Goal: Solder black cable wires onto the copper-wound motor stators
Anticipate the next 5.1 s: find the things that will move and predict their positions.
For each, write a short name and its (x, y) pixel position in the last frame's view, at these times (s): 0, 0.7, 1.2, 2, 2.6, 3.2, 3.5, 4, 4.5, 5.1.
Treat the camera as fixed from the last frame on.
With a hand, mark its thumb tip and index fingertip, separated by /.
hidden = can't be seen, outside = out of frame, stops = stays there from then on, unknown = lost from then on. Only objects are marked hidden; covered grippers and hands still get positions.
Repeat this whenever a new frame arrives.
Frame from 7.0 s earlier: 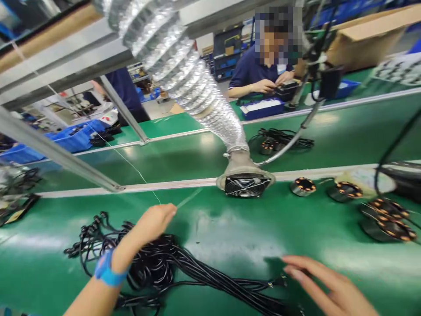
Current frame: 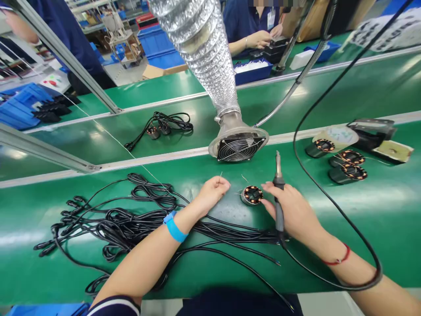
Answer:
soldering iron: (279, 197) (263, 200) (263, 200) (288, 196) (291, 201) (287, 202) (281, 204) (275, 203) (281, 200) (290, 221)
black cable: hidden hidden hidden (227, 229) (235, 207) (238, 207) (234, 218) (232, 215) (220, 202) (219, 196)
thin silver solder wire: (132, 154) (148, 156) (155, 155) (157, 155) (158, 157) (162, 159) (162, 158) (152, 168) (149, 165) (156, 168)
left hand: (229, 186)/(229, 187) (231, 176)/(228, 185) (244, 186)/(238, 191) (243, 233)/(244, 234) (247, 209)/(242, 207) (251, 206)/(244, 207) (249, 199)/(245, 219) (256, 209)/(243, 214) (236, 195)/(235, 198) (232, 189)/(233, 193)
right hand: (261, 200)/(258, 191) (247, 200)/(245, 185) (248, 202)/(245, 186) (269, 192)/(270, 176) (265, 200)/(273, 181) (261, 200)/(269, 185) (256, 206)/(263, 186) (252, 207)/(259, 189) (264, 191)/(266, 174) (266, 209)/(262, 204)

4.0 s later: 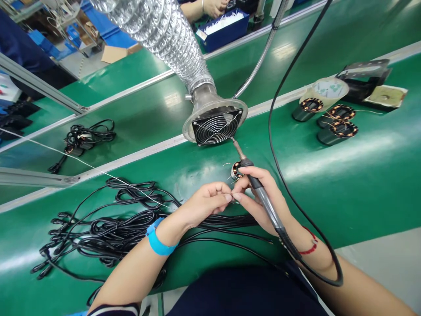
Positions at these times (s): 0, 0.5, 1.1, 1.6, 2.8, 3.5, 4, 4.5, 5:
soldering iron: (257, 184) (266, 176) (275, 200) (272, 202) (265, 194) (246, 182) (245, 181) (253, 183) (281, 218)
black cable: (214, 205) (204, 191) (203, 185) (204, 184) (204, 183) (207, 188) stops
thin silver solder wire: (109, 175) (110, 170) (123, 171) (128, 169) (126, 170) (128, 160) (128, 166) (130, 169) (135, 177)
left hand: (238, 194)/(228, 200) (219, 181)/(219, 184) (216, 175)/(218, 178) (215, 174)/(218, 179) (216, 173)/(216, 177) (219, 178)/(218, 181) (217, 180)/(219, 183) (220, 182)/(219, 183) (221, 184)/(219, 187)
right hand: (234, 192)/(238, 172) (248, 170)/(248, 152) (250, 191)/(245, 187) (248, 192)/(243, 187) (242, 188)/(242, 170) (228, 179)/(226, 161) (231, 181)/(225, 164) (237, 178)/(231, 160) (255, 208)/(254, 202)

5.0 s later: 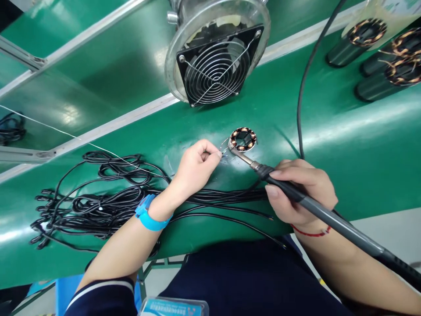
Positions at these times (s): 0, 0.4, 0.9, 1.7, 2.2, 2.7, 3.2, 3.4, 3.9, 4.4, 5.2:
soldering iron: (303, 198) (295, 198) (293, 200) (259, 158) (251, 160) (258, 160) (257, 152) (252, 157) (295, 207) (290, 208) (278, 172)
thin silver solder wire: (99, 147) (104, 153) (107, 152) (104, 150) (99, 147) (111, 131) (105, 141) (106, 139) (114, 140) (120, 142) (113, 141)
left hand: (219, 155)/(217, 158) (218, 153)/(216, 157) (219, 153)/(217, 157) (217, 153)/(217, 155) (220, 152)/(220, 156) (222, 156)/(227, 159) (218, 155)/(221, 158) stops
right hand: (263, 184)/(264, 177) (259, 184)/(261, 179) (257, 186)/(259, 177) (233, 160)/(232, 133) (234, 154)/(228, 134) (234, 153)/(231, 128) (235, 149)/(227, 131) (234, 151)/(226, 132) (261, 190)/(262, 179) (256, 193)/(257, 185) (250, 163)/(239, 141)

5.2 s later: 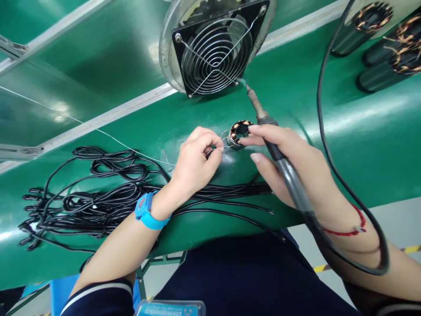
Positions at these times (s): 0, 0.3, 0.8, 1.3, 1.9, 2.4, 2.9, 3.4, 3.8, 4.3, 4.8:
soldering iron: (283, 162) (270, 150) (255, 150) (256, 150) (256, 151) (346, 135) outside (316, 127) (271, 144) (251, 154) (253, 155)
copper-wound motor stator: (241, 134) (241, 134) (238, 145) (239, 147) (237, 146) (171, 115) stops
copper-wound motor stator: (391, 70) (391, 70) (391, 70) (391, 70) (391, 70) (391, 70) (403, 61) (285, 119) (243, 149) (234, 154) (235, 153)
black cable: (205, 155) (203, 154) (201, 158) (202, 159) (210, 163) (163, 142) (158, 131) stops
thin silver solder wire: (102, 132) (90, 132) (77, 157) (81, 142) (76, 136) (42, 121) (89, 151) (35, 129) (45, 119) (31, 119) (29, 121)
left hand: (215, 149)/(223, 152) (216, 149)/(219, 139) (222, 148)/(216, 151) (224, 151)/(216, 155) (234, 154)/(234, 165) (141, 95)/(153, 98) (222, 144)/(230, 154) (215, 141)/(218, 149) (215, 136)/(220, 137) (217, 143)/(217, 150) (223, 150)/(220, 160)
right hand: (252, 155)/(241, 130) (249, 144)/(232, 123) (235, 154)/(226, 130) (234, 153)/(227, 129) (235, 145)/(228, 130) (302, 127)/(300, 97) (420, 74)/(419, 60) (293, 129)/(283, 124) (244, 159)/(237, 142) (233, 162)/(223, 145) (230, 164)/(224, 142)

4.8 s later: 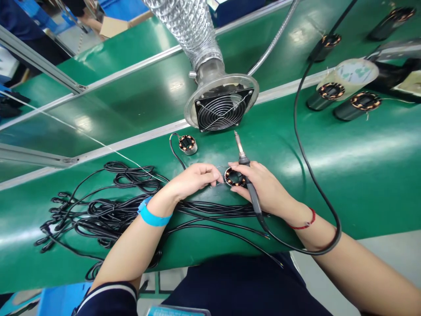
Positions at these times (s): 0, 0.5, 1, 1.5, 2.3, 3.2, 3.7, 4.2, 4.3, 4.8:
soldering iron: (249, 180) (256, 176) (277, 166) (308, 162) (269, 177) (262, 178) (266, 168) (275, 195) (274, 195) (271, 195)
copper-wound motor stator: (234, 177) (241, 171) (242, 166) stops
black cable: hidden hidden (232, 210) (235, 185) (238, 199) (210, 206) (198, 199) stops
thin silver solder wire: (105, 147) (108, 153) (123, 138) (118, 148) (107, 150) (98, 156) (111, 158) (123, 166) (126, 167) (129, 168)
left hand: (225, 174)/(222, 182) (226, 177)/(226, 183) (235, 213)/(233, 210) (234, 191)/(229, 193) (237, 176)/(225, 184) (235, 180)/(223, 186) (217, 173)/(217, 174) stops
right hand: (231, 186)/(227, 168) (235, 180)/(235, 161) (249, 171)/(257, 146) (276, 157)/(291, 138) (243, 182)/(248, 153) (235, 181)/(244, 156) (248, 164)/(249, 143) (256, 191)/(251, 180) (254, 191)/(250, 181) (253, 191)/(248, 181)

